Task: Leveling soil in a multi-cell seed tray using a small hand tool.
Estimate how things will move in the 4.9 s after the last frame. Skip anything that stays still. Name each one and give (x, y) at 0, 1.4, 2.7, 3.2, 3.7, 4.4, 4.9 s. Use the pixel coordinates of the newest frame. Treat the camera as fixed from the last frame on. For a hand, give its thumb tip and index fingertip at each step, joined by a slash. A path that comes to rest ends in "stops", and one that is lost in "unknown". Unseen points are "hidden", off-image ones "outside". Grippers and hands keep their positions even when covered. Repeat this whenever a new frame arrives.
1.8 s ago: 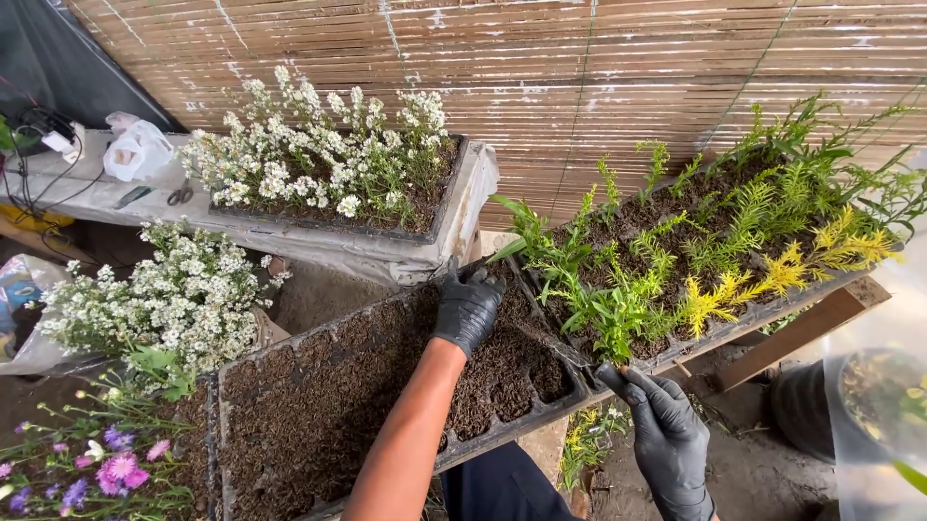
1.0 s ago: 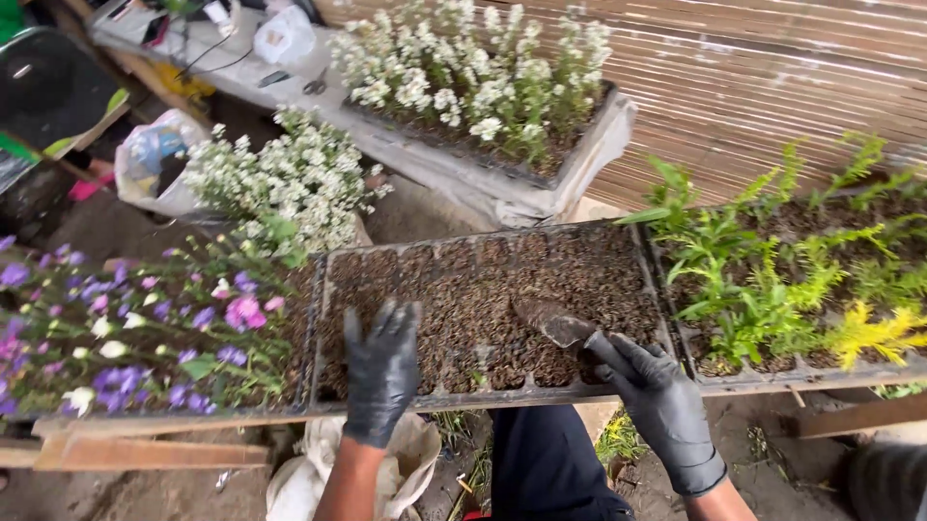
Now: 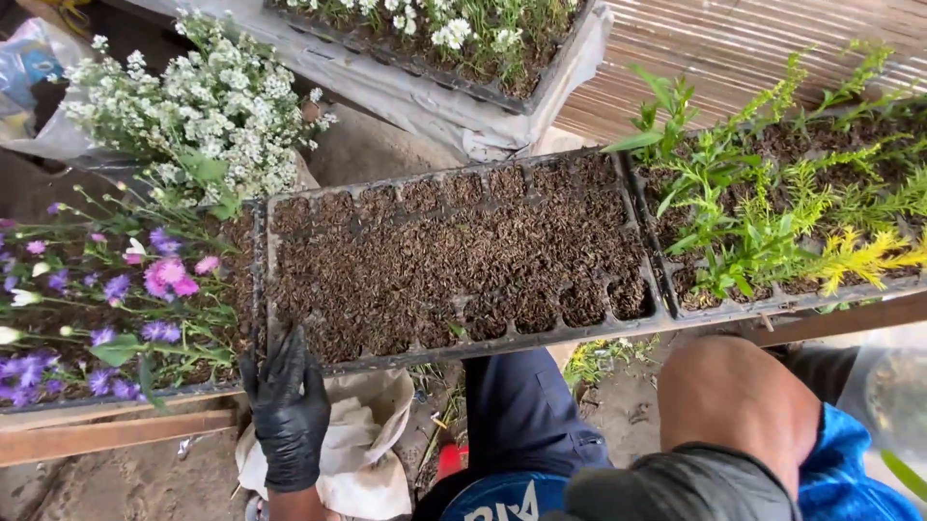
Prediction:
small metal hand trowel: hidden (366, 274) (400, 281) (383, 288) (362, 288) (315, 282) (346, 256)
left hand: (307, 355)/(308, 334) (312, 318)/(298, 275) (302, 299)/(313, 264) (309, 318)/(302, 277) (323, 339)/(316, 299) (326, 337)/(323, 305) (241, 316)/(256, 295)

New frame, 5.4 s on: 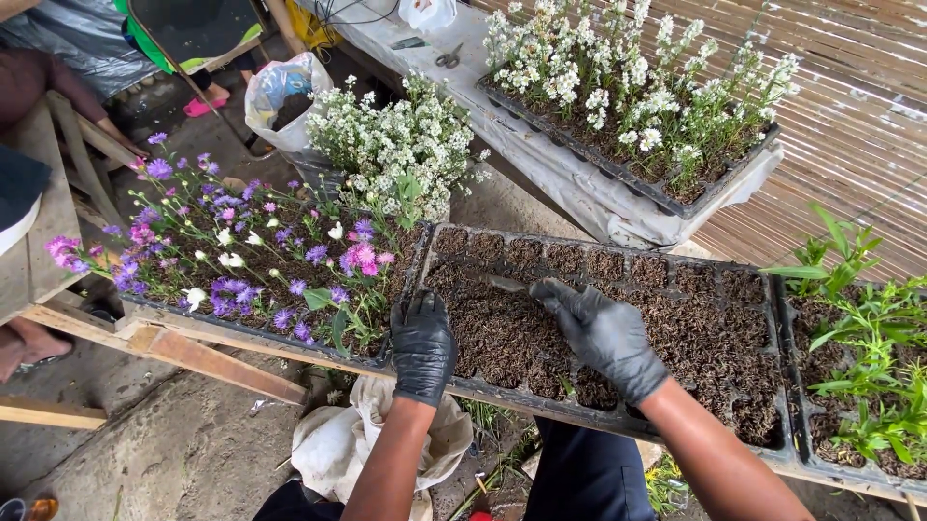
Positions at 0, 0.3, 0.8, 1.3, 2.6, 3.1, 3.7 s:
small metal hand trowel: (516, 285) (479, 273) (522, 290) (524, 289) (505, 298) (525, 300) (554, 316)
left hand: (442, 334)/(443, 307) (443, 336)/(442, 304) (446, 310)/(455, 276) (432, 310)/(445, 279) (427, 311)/(452, 294) (453, 329)/(466, 297) (457, 325)/(469, 296)
right hand: (583, 289)/(561, 277) (518, 293)/(514, 279) (560, 313)/(557, 295) (561, 309)/(555, 291) (579, 302)/(544, 288) (588, 334)/(583, 305) (594, 347)/(608, 322)

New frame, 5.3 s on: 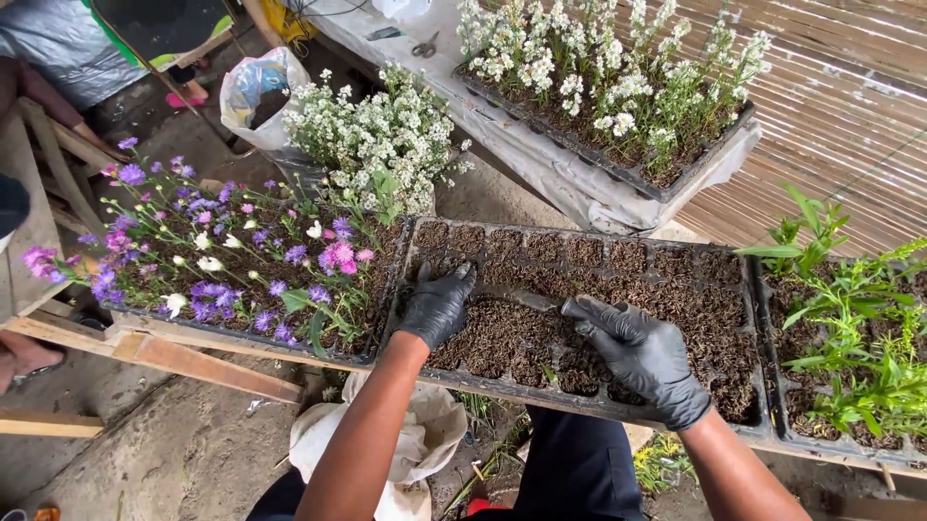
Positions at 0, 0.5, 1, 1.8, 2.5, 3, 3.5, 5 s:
small metal hand trowel: (539, 301) (506, 309) (517, 278) (492, 287) (512, 274) (524, 294) (511, 283) (542, 289)
left hand: (445, 298)/(464, 275) (439, 319)/(450, 287) (441, 321)/(447, 289) (437, 325)/(447, 302) (449, 328)/(460, 305) (447, 330)/(458, 307) (453, 331)/(465, 307) (455, 313)/(473, 280)
right hand: (586, 336)/(586, 310) (560, 308)/(564, 293) (566, 305)/(556, 283) (538, 308)/(532, 290) (545, 302)/(547, 287) (564, 324)/(564, 308) (543, 308)/(546, 294) (581, 314)/(582, 297)

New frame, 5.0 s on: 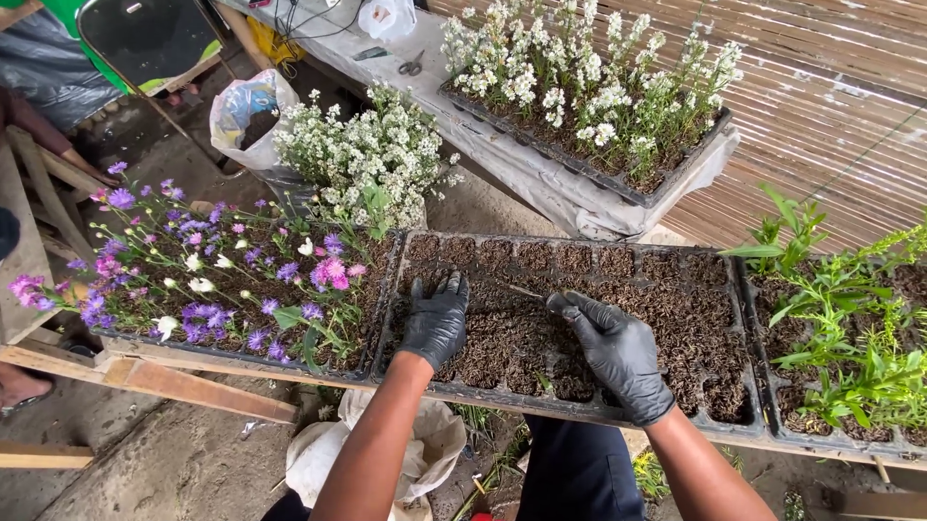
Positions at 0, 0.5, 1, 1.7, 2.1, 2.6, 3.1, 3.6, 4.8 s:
small metal hand trowel: (530, 294) (537, 295) (533, 298) (482, 298) (522, 303) (530, 300) (549, 287) (537, 309) (568, 308)
left hand: (448, 323)/(464, 289) (412, 292)/(424, 276) (433, 320)/(450, 285) (418, 328)/(425, 281) (428, 321)/(450, 292) (440, 318)/(455, 285) (445, 316)/(465, 284) (456, 349)/(477, 313) (472, 315)/(497, 288)
right hand: (569, 317)/(570, 301) (576, 321)/(577, 302) (565, 317)/(565, 297) (522, 304)/(513, 290) (575, 320)/(581, 305) (584, 322)/(584, 307) (588, 308)/(591, 292) (577, 324)/(576, 308) (607, 328)/(606, 307)

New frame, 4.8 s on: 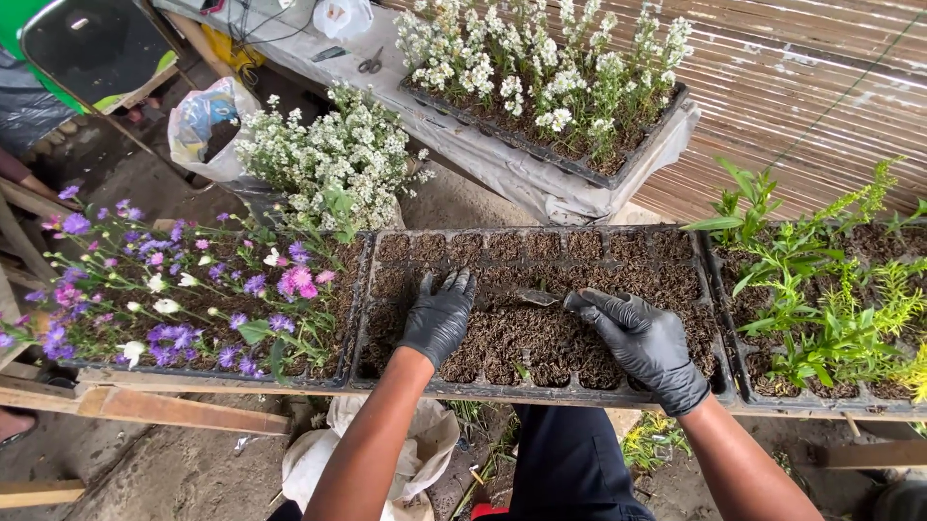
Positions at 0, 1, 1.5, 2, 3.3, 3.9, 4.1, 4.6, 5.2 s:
small metal hand trowel: (542, 297) (509, 290) (510, 285) (488, 293) (564, 278) (575, 306) (558, 283) (588, 291) (593, 300)
left hand: (453, 311)/(475, 282) (415, 310)/(437, 318) (415, 333)/(434, 311) (421, 337)/(433, 311) (457, 318)/(480, 288) (471, 338)/(493, 317) (477, 341)/(501, 322) (478, 330)/(499, 303) (484, 313)/(504, 292)
right hand: (581, 313)/(578, 293) (563, 288)/(555, 274) (554, 293)/(540, 280) (525, 296)/(523, 287) (607, 295)/(604, 282) (623, 320)/(619, 304) (591, 301)/(587, 286) (630, 309)/(626, 293) (632, 316)/(631, 300)

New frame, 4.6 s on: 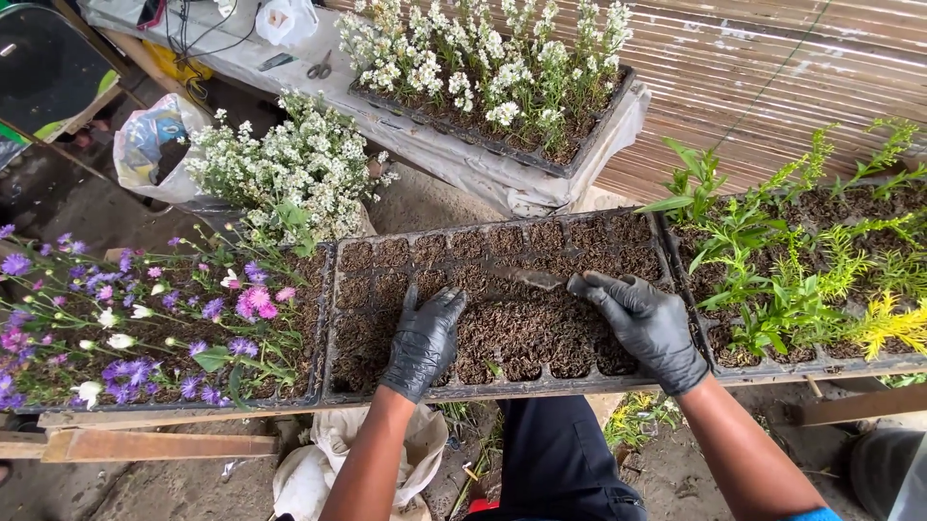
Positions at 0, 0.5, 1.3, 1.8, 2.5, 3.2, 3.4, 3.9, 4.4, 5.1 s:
small metal hand trowel: (547, 281) (553, 289) (549, 287) (530, 301) (506, 298) (527, 295) (538, 286) (498, 303) (518, 271) (520, 261)
left hand: (449, 330)/(467, 301) (453, 312)/(472, 289) (461, 304)/(477, 288) (416, 283)/(443, 263) (432, 321)/(443, 290) (432, 322)/(443, 295) (440, 319)/(453, 295) (433, 292)/(423, 267) (453, 301)/(453, 284) (464, 310)/(474, 292)
right hand: (589, 295)/(584, 279) (591, 302)/(589, 286) (586, 298)/(585, 282) (572, 304)/(571, 292) (546, 303)/(542, 293) (568, 299)/(562, 287) (578, 294)/(576, 283) (539, 302)/(535, 296) (554, 283)/(554, 274) (560, 274)/(561, 267)

